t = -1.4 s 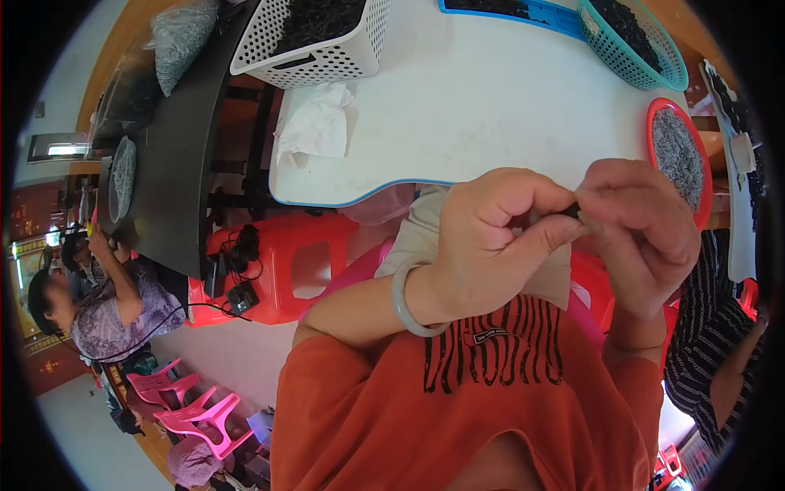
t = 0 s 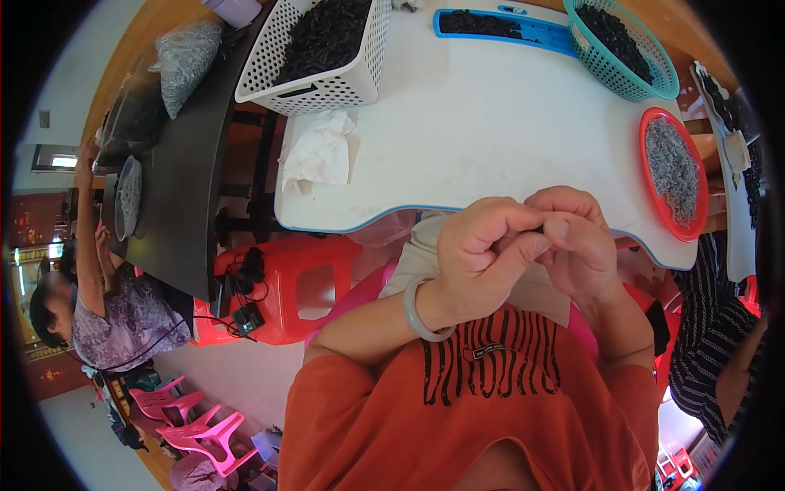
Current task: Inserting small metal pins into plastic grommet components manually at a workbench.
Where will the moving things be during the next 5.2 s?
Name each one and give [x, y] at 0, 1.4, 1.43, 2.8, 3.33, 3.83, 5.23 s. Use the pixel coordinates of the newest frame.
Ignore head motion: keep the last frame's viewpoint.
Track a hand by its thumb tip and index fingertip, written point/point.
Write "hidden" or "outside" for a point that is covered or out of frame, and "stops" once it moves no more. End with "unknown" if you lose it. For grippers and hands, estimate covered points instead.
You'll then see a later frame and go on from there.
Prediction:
teal plastic colander basket: [619, 47] [633, 47] [632, 46] outside stops
heap of black plastic grommets: [616, 42] [626, 42] [625, 40] [536, 2] [537, 0] [535, 2] [536, 6]
left hand: [540, 243]/[543, 227] [318, 58]/[309, 65] [317, 58]/[307, 65] [472, 23]/[478, 17] [466, 22]/[478, 16] [458, 24]/[473, 16] [451, 23]/[460, 16]
right hand: [542, 222]/[538, 238] [654, 73]/[627, 92] [649, 72]/[625, 89] [594, 44]/[576, 38] [603, 50]/[582, 42] stops

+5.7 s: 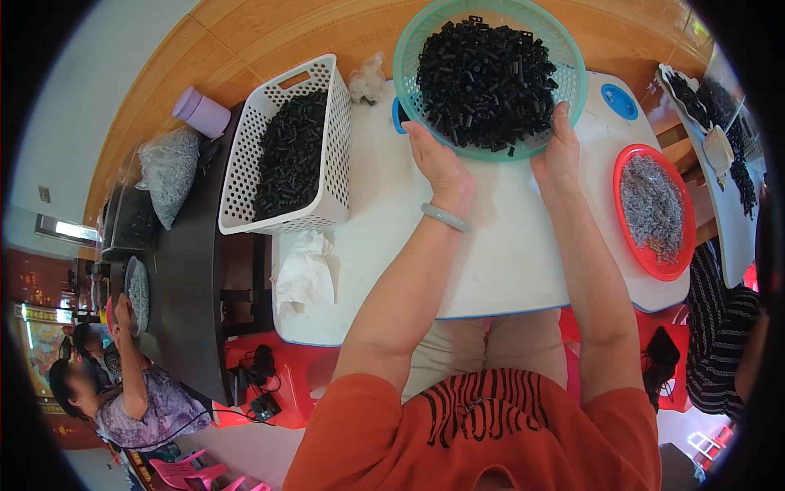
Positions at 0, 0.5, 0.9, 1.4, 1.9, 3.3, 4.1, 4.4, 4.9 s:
heap of black plastic grommets: [486, 85] [487, 93] [486, 105] [488, 110] [491, 112] [500, 132] [488, 147] [485, 146] [486, 155]
left hand: [401, 125]/[420, 105] [403, 126]/[419, 107] [400, 128]/[417, 113] [391, 129]/[416, 113] [392, 129]/[418, 115] [408, 117]/[429, 117] [409, 144]/[434, 135] [408, 147]/[432, 137] [414, 149]/[433, 146]

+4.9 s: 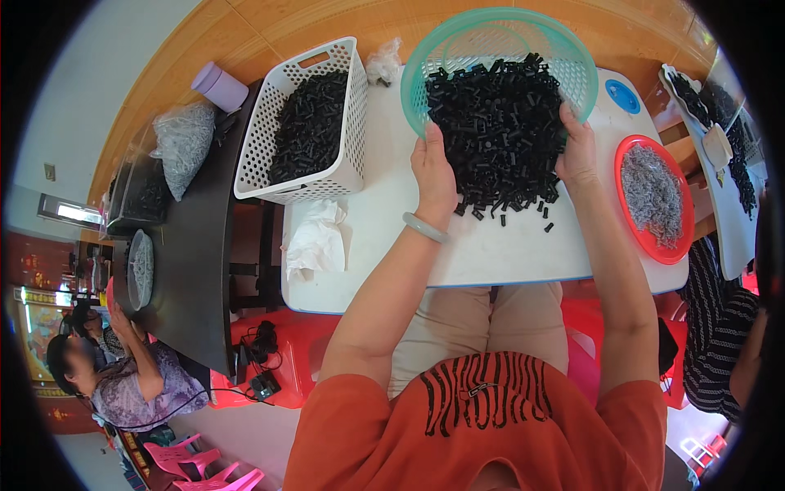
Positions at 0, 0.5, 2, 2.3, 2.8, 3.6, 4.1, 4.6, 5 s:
teal plastic colander basket: [499, 75] [506, 73] [515, 66] [517, 66] [521, 65] [524, 64] stops
heap of black plastic grommets: [495, 135] [496, 140] [504, 150] [506, 151] [509, 153] [512, 155] stops
left hand: [429, 125]/[445, 125] [426, 123]/[448, 116] [395, 133]/[428, 113] [402, 130]/[434, 114] [402, 130]/[450, 118] [405, 129]/[454, 121] [410, 127]/[446, 112] [410, 127]/[450, 118] [410, 127]/[445, 114]
right hand: [560, 105]/[552, 95] [567, 108]/[559, 95] [577, 106]/[565, 90] [579, 106]/[566, 89] [584, 105]/[571, 86] [589, 102]/[574, 83] [594, 102]/[576, 82] stops

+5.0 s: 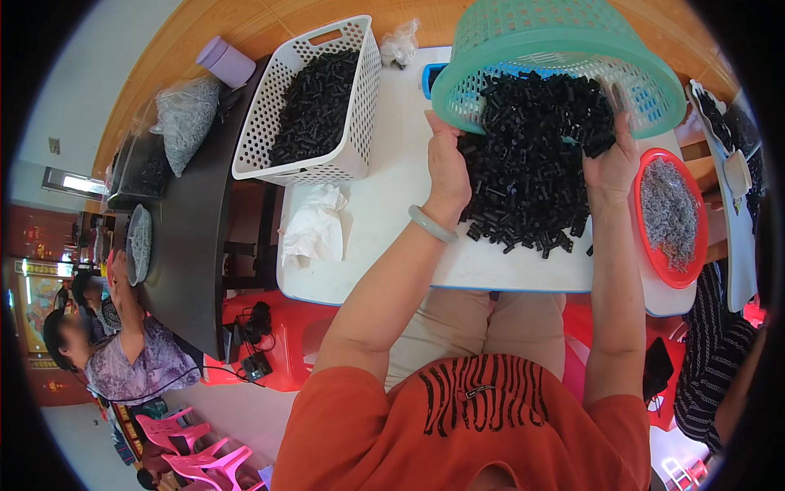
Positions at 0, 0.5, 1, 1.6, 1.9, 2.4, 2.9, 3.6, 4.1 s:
teal plastic colander basket: [556, 56] [549, 58] [544, 58] [541, 59] [524, 54] [513, 57] [515, 59] [527, 58] [533, 68]
heap of black plastic grommets: [532, 158] [530, 162] [525, 164] [525, 166] [523, 167] [520, 172] [519, 174] [517, 180] [519, 189]
left hand: [423, 114]/[462, 103] [424, 113]/[457, 97] [422, 114]/[435, 97] [446, 115]/[471, 109] [433, 112]/[460, 107] [417, 111]/[449, 106] [414, 111]/[454, 103] [391, 119]/[442, 98] [408, 112]/[446, 103]

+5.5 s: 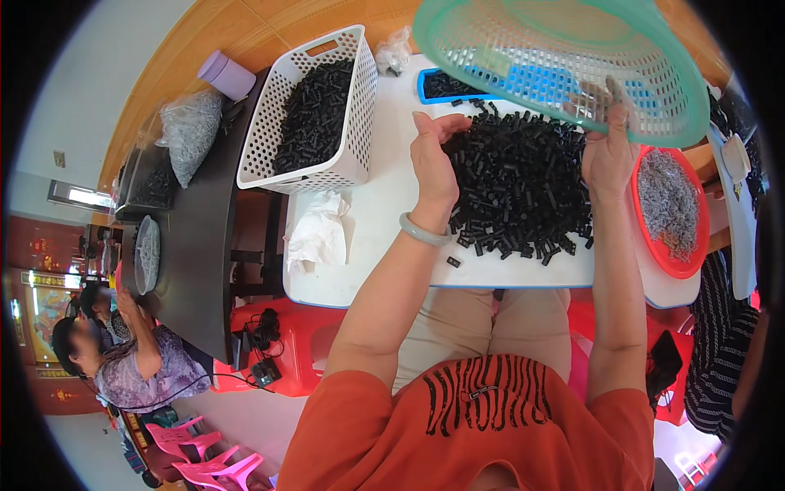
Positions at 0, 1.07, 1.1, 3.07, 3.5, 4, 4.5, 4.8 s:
teal plastic colander basket: [567, 59] [611, 47] [610, 49] [634, 83] stops
left hand: [411, 116]/[464, 123] [421, 115]/[465, 124] [420, 115]/[465, 124] [427, 110]/[451, 123] [417, 110]/[443, 122] [392, 114]/[423, 118] unknown
right hand: [621, 105]/[602, 81] [624, 100]/[606, 92] [623, 100]/[606, 92] [497, 121]/[497, 106] [478, 93]/[474, 93] [470, 88]/[462, 95] [461, 103]/[458, 114] [475, 83]/[465, 106]

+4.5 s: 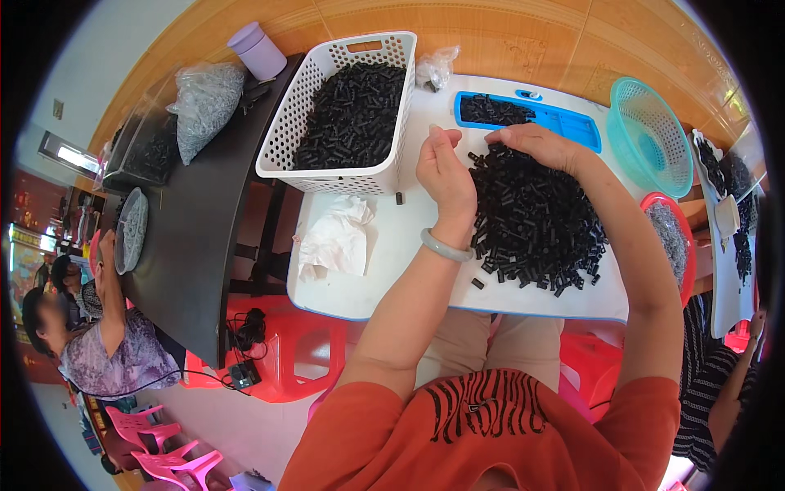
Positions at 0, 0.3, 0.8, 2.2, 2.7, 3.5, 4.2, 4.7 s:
small black plastic grommet: hidden hidden hidden [581, 282] [545, 327] [548, 342] stops
right hand: [500, 134]/[489, 143] [519, 118]/[498, 137] [510, 109]/[494, 120] [611, 268]/[599, 246] [653, 287]/[657, 282] [655, 282]/[658, 275] stops

